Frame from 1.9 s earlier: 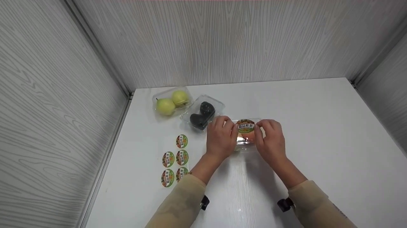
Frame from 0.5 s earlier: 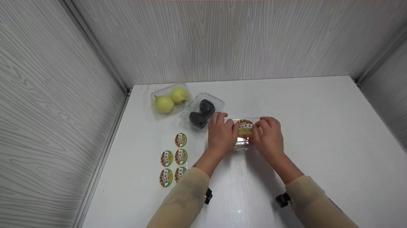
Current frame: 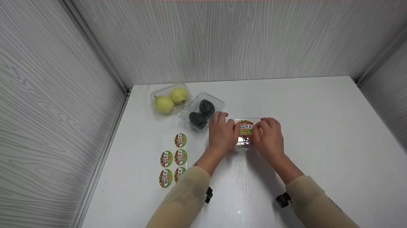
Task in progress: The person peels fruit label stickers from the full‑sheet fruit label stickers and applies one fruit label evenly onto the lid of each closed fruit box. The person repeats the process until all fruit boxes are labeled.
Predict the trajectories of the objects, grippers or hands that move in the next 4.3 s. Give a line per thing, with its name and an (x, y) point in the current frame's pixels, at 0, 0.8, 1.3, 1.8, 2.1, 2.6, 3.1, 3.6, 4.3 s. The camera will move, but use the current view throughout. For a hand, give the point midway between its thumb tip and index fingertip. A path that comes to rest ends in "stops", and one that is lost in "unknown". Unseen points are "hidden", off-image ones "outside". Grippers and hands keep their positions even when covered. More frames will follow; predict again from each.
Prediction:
right hand: (252, 125) (253, 126) (253, 126) (253, 127) (252, 127) (253, 127) (253, 127) (257, 122) (252, 116)

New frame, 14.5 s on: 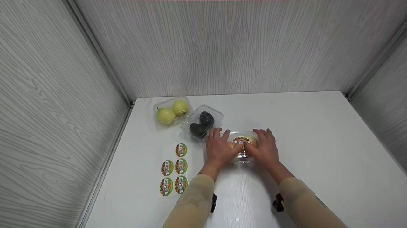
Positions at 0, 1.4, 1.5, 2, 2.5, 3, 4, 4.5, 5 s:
clear plastic box of peaches: (241, 148) (241, 148) (241, 148) (241, 147) (240, 147) (243, 146) (254, 137) (259, 134) (267, 130)
oval fruit label sticker: (241, 142) (242, 142) (242, 142) (242, 142) (241, 142) (244, 141) (256, 132) (261, 128) (268, 124)
left hand: (233, 134) (231, 141) (231, 143) (229, 148) (228, 149) (230, 147) (242, 138) (248, 134) (256, 130)
right hand: (247, 133) (249, 141) (250, 144) (252, 148) (253, 147) (255, 146) (266, 138) (272, 134) (279, 130)

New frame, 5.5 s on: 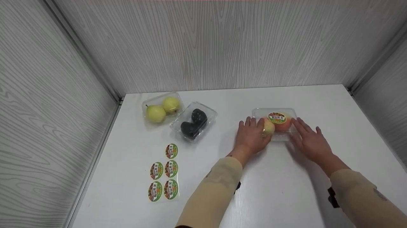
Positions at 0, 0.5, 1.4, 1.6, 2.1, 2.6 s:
clear plastic box of peaches: (275, 124) (284, 119) (292, 114) stops
oval fruit label sticker: (277, 118) (286, 113) (294, 108) stops
left hand: (263, 124) (272, 120) (281, 114) (282, 113) (282, 113) (281, 110)
right hand: (288, 124) (297, 119) (304, 113) (305, 112) (305, 111) (307, 110)

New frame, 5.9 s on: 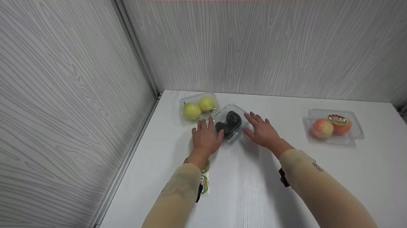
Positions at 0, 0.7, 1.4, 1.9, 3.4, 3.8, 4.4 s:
clear plastic box of dark avocados: (228, 124) (233, 126) (252, 136) (257, 141) (260, 145) stops
left hand: (214, 120) (219, 124) (236, 132) (241, 136) (255, 159) (259, 160) (242, 128)
right hand: (242, 118) (248, 123) (269, 135) (274, 141) (274, 145) (275, 145) (269, 150)

